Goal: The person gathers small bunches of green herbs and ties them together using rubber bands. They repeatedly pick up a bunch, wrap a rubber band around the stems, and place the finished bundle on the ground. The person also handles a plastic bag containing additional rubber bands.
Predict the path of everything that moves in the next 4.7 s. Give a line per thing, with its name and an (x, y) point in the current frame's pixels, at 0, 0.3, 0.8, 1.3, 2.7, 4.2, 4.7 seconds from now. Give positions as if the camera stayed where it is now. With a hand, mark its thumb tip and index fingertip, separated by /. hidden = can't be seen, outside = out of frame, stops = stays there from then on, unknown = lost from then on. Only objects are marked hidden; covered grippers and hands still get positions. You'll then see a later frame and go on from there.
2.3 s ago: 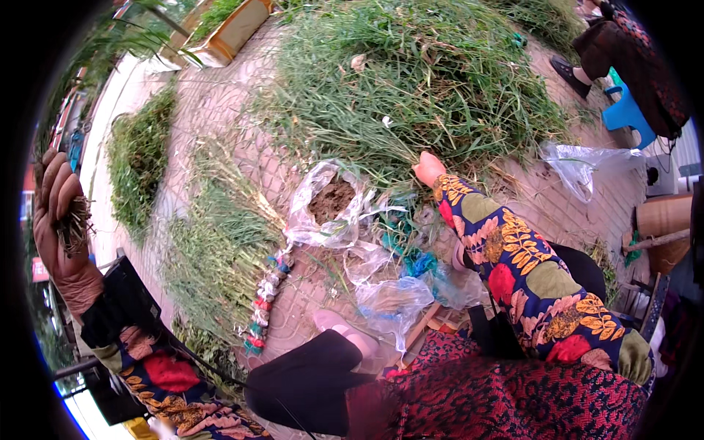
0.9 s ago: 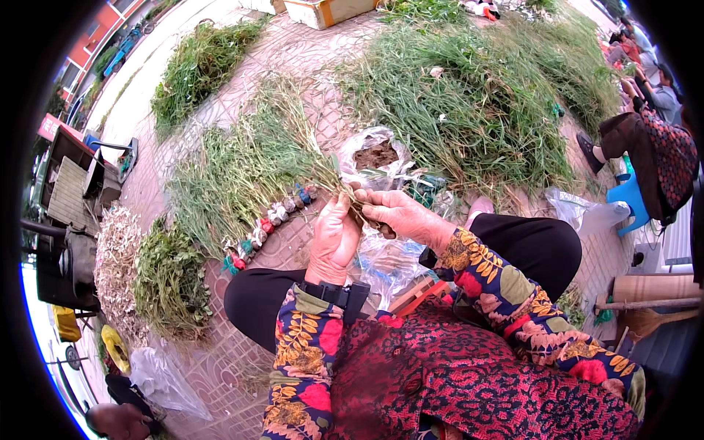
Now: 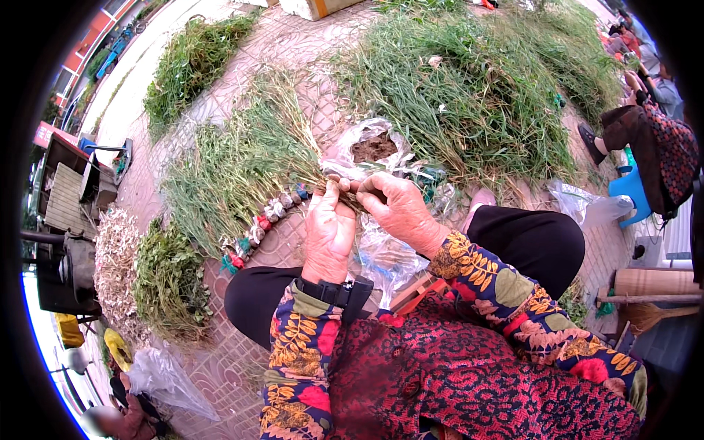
bunch of green herb stalks: (313, 178) (305, 183) (308, 181) (311, 181) (237, 159) (314, 157) (311, 154)
small clear plastic wrapper: (377, 217) (377, 217) (377, 217) (377, 217) (377, 217) (379, 155) (363, 167)
left hand: (329, 182)/(334, 178) (313, 183)/(320, 181) (316, 183)/(325, 178) (324, 184)/(332, 180) (240, 163)/(249, 150) (341, 173)/(338, 173) (335, 170)/(334, 170)
right hand: (363, 195)/(366, 192) (377, 181)/(375, 183) (366, 197)/(370, 196) (355, 208)/(360, 192) (395, 221)/(390, 212) (407, 140)/(397, 139) (374, 190)/(368, 146)

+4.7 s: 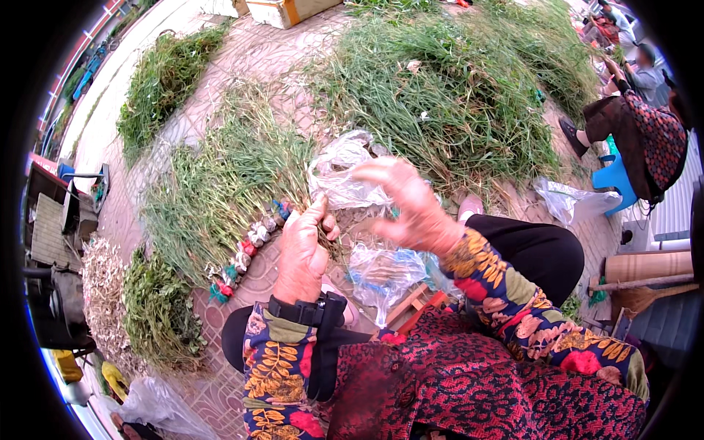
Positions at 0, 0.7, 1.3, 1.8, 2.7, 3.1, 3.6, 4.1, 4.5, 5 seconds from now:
bunch of green herb stalks: (295, 181) (279, 181) (300, 175) (327, 174) (334, 172) (333, 168) (199, 171) (175, 194) (187, 184) (191, 185)
small clear plastic wrapper: (347, 185) (356, 205) (380, 205) (378, 205) (385, 209) (382, 204) (429, 145) (399, 152) (377, 155) (378, 156)
left hand: (322, 197)/(321, 197) (306, 188)/(305, 186) (321, 196)/(325, 193) (345, 210)/(339, 204) (356, 210)/(354, 196) (346, 203)/(343, 195) (200, 202)/(217, 205) (175, 221)/(191, 221) (188, 200)/(200, 219) (193, 199)/(201, 222)
right hand: (368, 221)/(359, 176) (373, 191)/(365, 193) (396, 167)/(389, 174) (390, 180)/(383, 185) (381, 185)/(375, 187) (385, 179)/(378, 185) (443, 132)/(445, 128) (378, 144)/(383, 143) (356, 158)/(357, 153) (359, 160)/(360, 153)

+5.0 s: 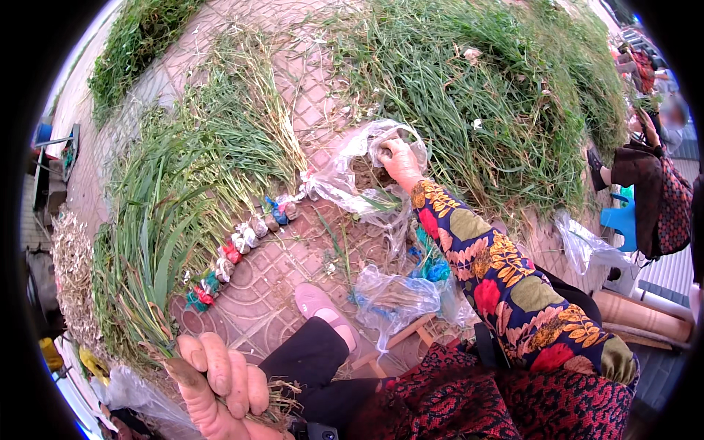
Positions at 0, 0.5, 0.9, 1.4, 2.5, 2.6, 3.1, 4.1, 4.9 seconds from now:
bunch of green herb stalks: (152, 310) (156, 313) (165, 316) (239, 270) (406, 275) (410, 279) (400, 256) (359, 276) (356, 275)
small clear plastic wrapper: (394, 143) (393, 145) (393, 160) (402, 198) (437, 298) (436, 300) (432, 286) (422, 289) (426, 298)
left hand: (171, 356)/(200, 386) (176, 356)/(205, 364) (178, 353)/(210, 353) (289, 290)/(292, 288) (423, 314)/(419, 300) (425, 315)/(422, 303) (396, 289)/(396, 295) (390, 286)/(398, 279) (389, 307)/(389, 276)
right hand: (381, 155)/(382, 146) (383, 162)/(382, 152) (415, 148)/(406, 142) (422, 213)/(408, 197) (438, 293)/(428, 287) (437, 295)/(425, 288) (435, 299)/(423, 287) (429, 301)/(413, 299) (423, 314)/(408, 297)

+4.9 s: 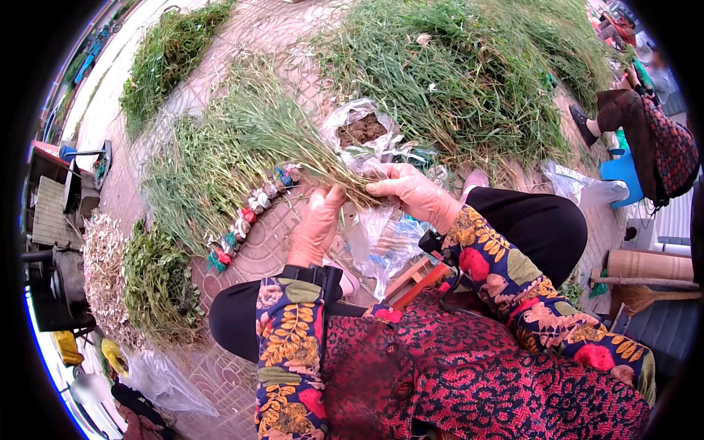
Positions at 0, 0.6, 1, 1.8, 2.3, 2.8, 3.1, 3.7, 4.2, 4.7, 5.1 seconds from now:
bunch of green herb stalks: (317, 159) (336, 178) (337, 180) (336, 182) (337, 182) (340, 181) (338, 181) (336, 183) (338, 185) (336, 187) (329, 176)
small clear plastic wrapper: (372, 176) (377, 188) (377, 192) (374, 191) (377, 190) (380, 186) (378, 187) (379, 185) (378, 186) (377, 183) (375, 180)
left hand: (342, 183)/(350, 175) (358, 190)/(369, 205) (362, 193)/(371, 206) (363, 192)/(364, 185) (364, 191)/(366, 184) (368, 192)/(369, 186) (366, 190)/(367, 187) (368, 192)/(373, 187) (369, 194)/(369, 189) (367, 192)/(370, 187) (367, 183)/(368, 175)
right hand: (369, 187)/(359, 180) (375, 201)/(372, 198) (372, 203)/(369, 199) (381, 200)/(385, 192) (390, 217)/(397, 212) (385, 208)/(391, 204) (376, 217)/(380, 209) (386, 204)/(392, 202) (383, 210)/(384, 198) (385, 202)/(379, 195) (387, 190)/(381, 182)

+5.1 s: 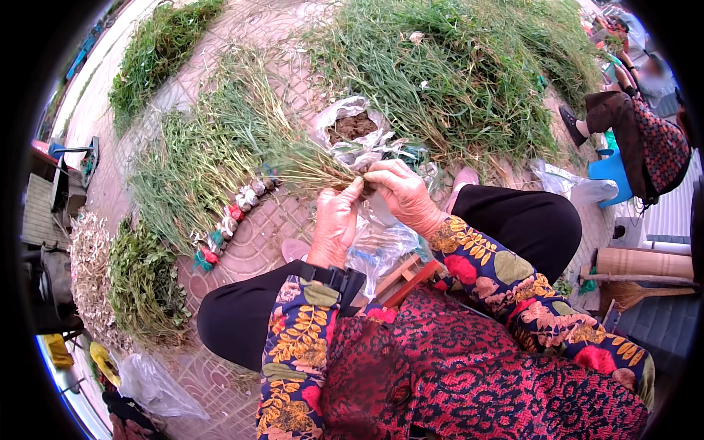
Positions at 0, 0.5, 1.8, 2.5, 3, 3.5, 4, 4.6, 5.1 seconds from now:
bunch of green herb stalks: (319, 172) (305, 188) (306, 197) (317, 196) (316, 196) (309, 186) (311, 183) (317, 183) (320, 184)
small clear plastic wrapper: (366, 176) (349, 180) (354, 190) (365, 193) (365, 193) (358, 179) (356, 173) (365, 178) (368, 181)
left hand: (358, 179)/(359, 170) (341, 187)/(346, 182) (343, 194)/(340, 190) (357, 198)/(355, 198) (356, 198)/(354, 196) (348, 182)/(345, 179) (349, 181)/(349, 178) (357, 184)/(360, 180) (361, 188)/(360, 179)
right hand: (378, 186)/(372, 177) (359, 193)/(355, 184) (374, 146)/(373, 144) (366, 139)/(365, 129) (353, 136)/(354, 129) (365, 146)/(358, 136) (364, 185)/(364, 178) (369, 185)/(373, 181) (371, 171)/(370, 165)

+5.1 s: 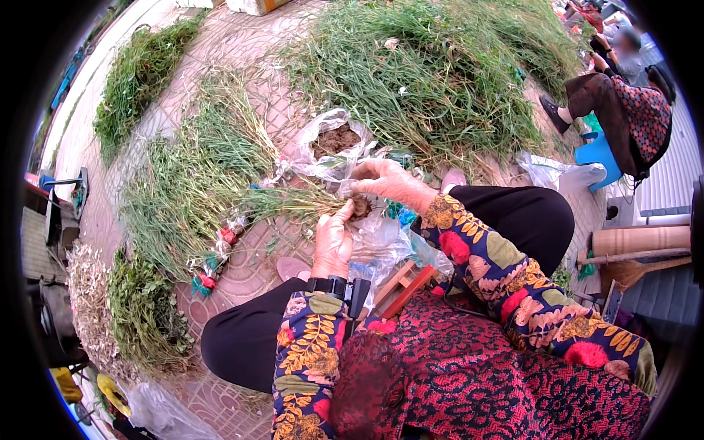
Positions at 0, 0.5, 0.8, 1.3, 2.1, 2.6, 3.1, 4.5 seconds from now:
small clear plastic wrapper: (354, 194) (352, 205) (351, 204) (347, 217) (352, 199) (355, 212) (354, 196) (353, 201)
right hand: (356, 184)/(355, 177) (364, 203)/(363, 201) (369, 208)/(364, 206) (367, 236)/(353, 222) (394, 213)/(373, 188) (369, 202)/(359, 197) (360, 190)/(363, 191) (372, 185)/(365, 165)

